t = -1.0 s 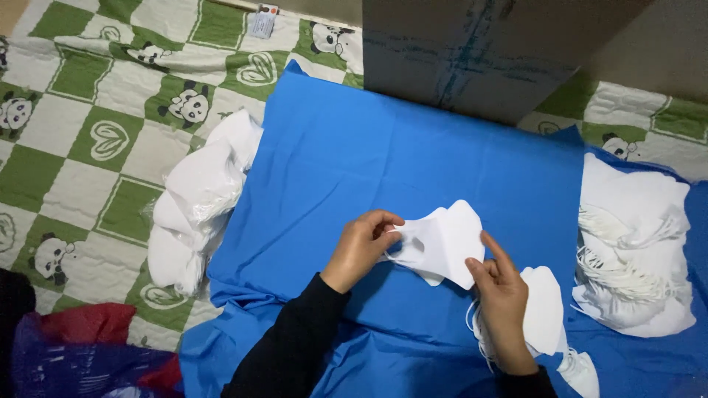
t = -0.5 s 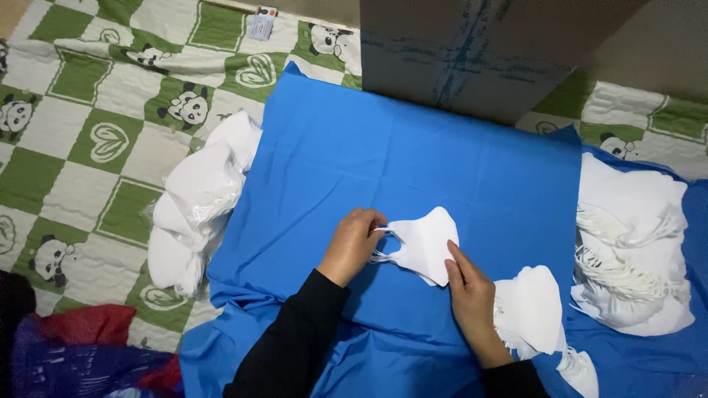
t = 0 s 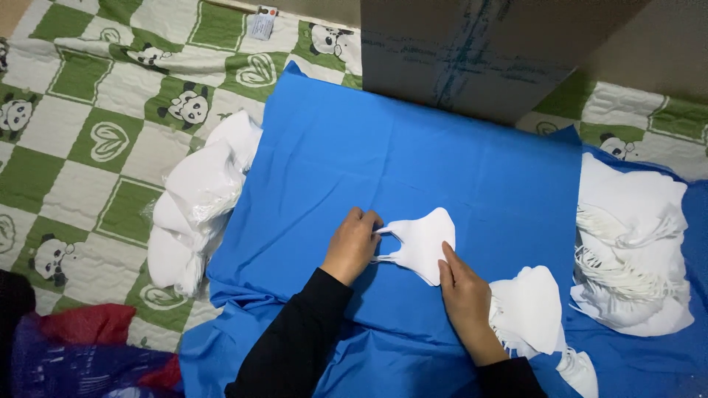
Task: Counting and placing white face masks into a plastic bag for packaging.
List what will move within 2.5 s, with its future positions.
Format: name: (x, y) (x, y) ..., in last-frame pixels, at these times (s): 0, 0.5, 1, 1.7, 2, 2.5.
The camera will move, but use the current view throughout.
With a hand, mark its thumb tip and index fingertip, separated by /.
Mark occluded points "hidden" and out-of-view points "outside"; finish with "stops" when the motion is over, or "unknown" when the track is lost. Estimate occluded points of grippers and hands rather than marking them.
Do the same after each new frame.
white folded face mask: (532, 311) (532, 311) (532, 311) (525, 303) (518, 301) (469, 285)
left hand: (374, 237)/(378, 225) (373, 232)/(376, 228) (408, 245)/(410, 236) (428, 269)/(429, 266) (430, 272)/(433, 268) (443, 293)/(432, 290)
right hand: (442, 265)/(447, 245) (442, 264)/(447, 242) (529, 308)/(549, 288) (524, 313)/(555, 285) (519, 308)/(542, 287) (495, 301)/(500, 277)

